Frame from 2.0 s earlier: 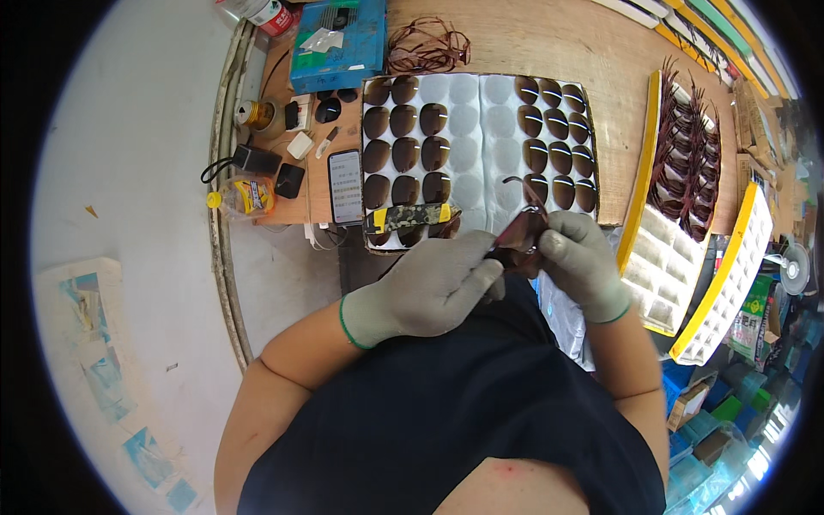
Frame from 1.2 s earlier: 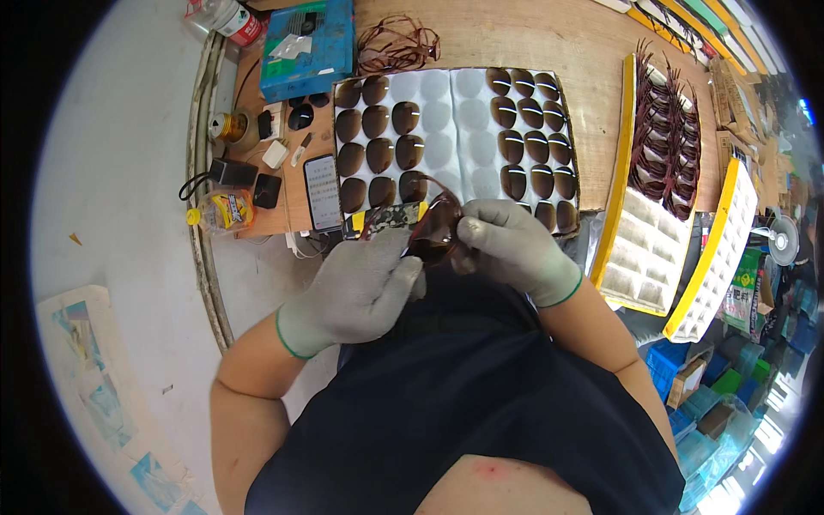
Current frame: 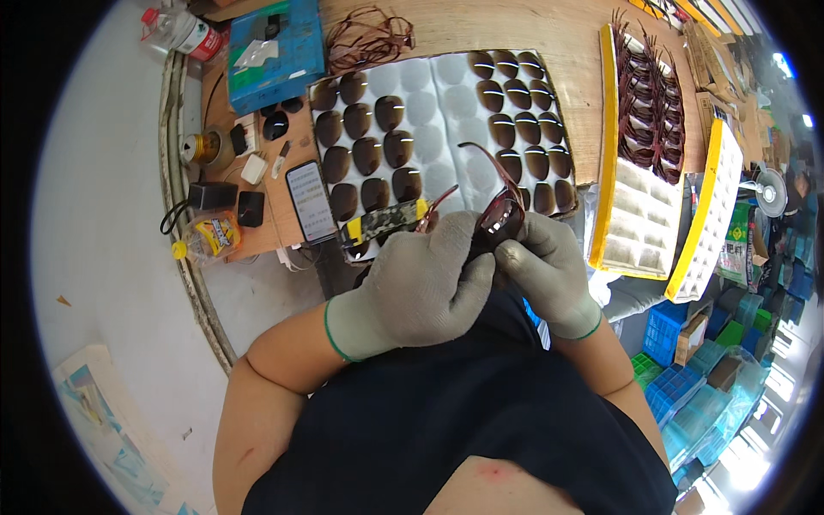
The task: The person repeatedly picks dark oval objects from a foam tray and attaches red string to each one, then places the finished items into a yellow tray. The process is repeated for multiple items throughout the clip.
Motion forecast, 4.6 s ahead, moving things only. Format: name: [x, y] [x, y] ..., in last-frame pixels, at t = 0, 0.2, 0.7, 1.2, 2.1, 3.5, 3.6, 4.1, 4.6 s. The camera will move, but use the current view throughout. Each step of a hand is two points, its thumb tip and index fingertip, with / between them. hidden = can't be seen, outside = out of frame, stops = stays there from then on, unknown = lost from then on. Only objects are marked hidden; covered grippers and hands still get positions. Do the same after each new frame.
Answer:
dark red sunglasses frame: [489, 229] [541, 203] [607, 148] [541, 189] [434, 257] [577, 117] stops
dark red sunglasses frame: hidden hidden hidden hidden hidden [390, 19] [390, 21] outside [389, 195]
pile of red eyeglass frames: [368, 40] [368, 40] [368, 40] [368, 40] [368, 40] [419, 41] [417, 40] [428, 32] [403, 37]
dark oval lens: [498, 224] [546, 199] [608, 177] hidden hidden hidden hidden hidden hidden
dark oval lens: [480, 64] [480, 64] [463, 70] [525, 191] [441, 266] hidden hidden hidden hidden
left hand: [476, 262]/[473, 213] [525, 237]/[528, 204] [475, 72]/[447, 61] [510, 196]/[508, 187] [408, 283]/[403, 274] [384, 30]/[361, 28] [388, 32]/[362, 29] [423, 3]/[410, 2] [392, 237]/[394, 190]
right hand: [496, 244]/[486, 251] [540, 223]/[557, 189] [607, 193]/[604, 145] [540, 227]/[527, 210] [452, 292]/[442, 287] [587, 140]/[591, 118] [579, 138]/[583, 117] [556, 152]/[556, 138] [412, 122]/[411, 113]

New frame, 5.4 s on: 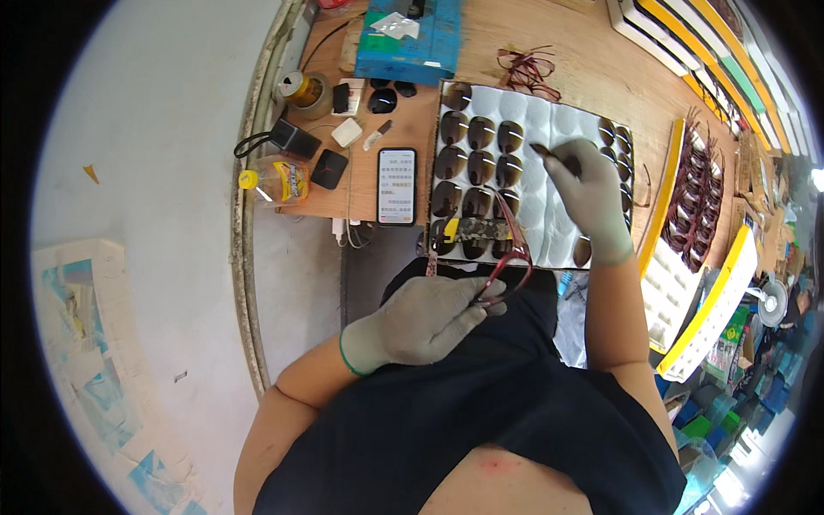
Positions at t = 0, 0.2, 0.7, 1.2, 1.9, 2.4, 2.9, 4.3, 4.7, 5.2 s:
dark red sunglasses frame: [496, 281] [507, 241] [556, 273] [532, 278] [544, 297] [577, 290] [624, 287] [566, 271] [555, 279] [553, 286]
dark oval lens: [546, 153] [567, 248] [570, 270] [544, 276] [551, 306] [587, 288] [633, 288] hidden hidden hidden
dark oval lens: [606, 131] [606, 131] [606, 131] [606, 131] [606, 131] [606, 131] [606, 131] [568, 267] [551, 280] [547, 289]
left hand: [478, 307]/[495, 281] [505, 268]/[512, 242] [551, 294]/[541, 286] [514, 300]/[526, 286] [519, 313]/[515, 309] [553, 314]/[563, 271] [625, 292]/[625, 270] [555, 268]/[561, 275] [550, 265]/[545, 271] [549, 275]/[534, 280]
right hand: [549, 164]/[555, 159] [585, 246]/[592, 221] [585, 269]/[560, 261] [559, 277]/[535, 280] [548, 320]/[550, 318] [577, 302]/[564, 313] [628, 301]/[632, 272] [576, 296]/[554, 288] [550, 314]/[549, 297] [550, 321]/[552, 303]

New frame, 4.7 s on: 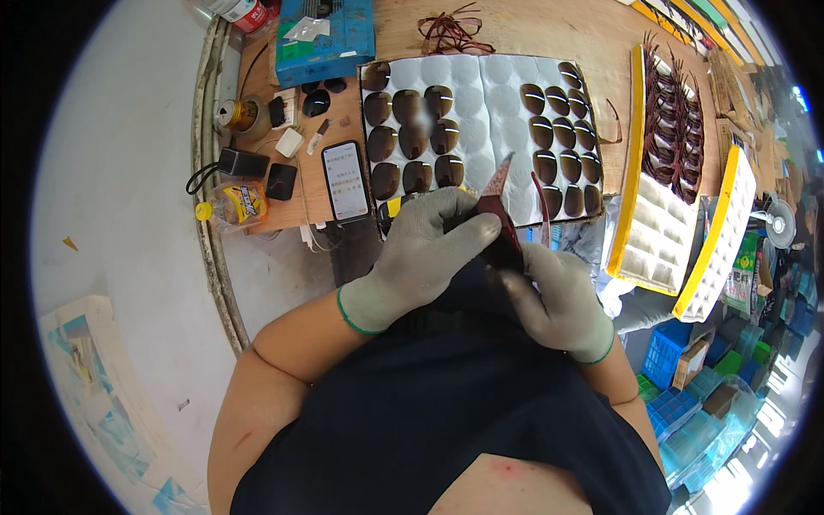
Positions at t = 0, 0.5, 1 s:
dark red sunglasses frame: [502, 237] [504, 246] [519, 244]
dark oval lens: [498, 239] [499, 250] [521, 247]
left hand: [489, 222]/[490, 231] [493, 234]/[482, 243] [506, 269]/[501, 242]
right hand: [506, 277]/[501, 258] [510, 285]/[508, 264] [512, 280]/[524, 262]

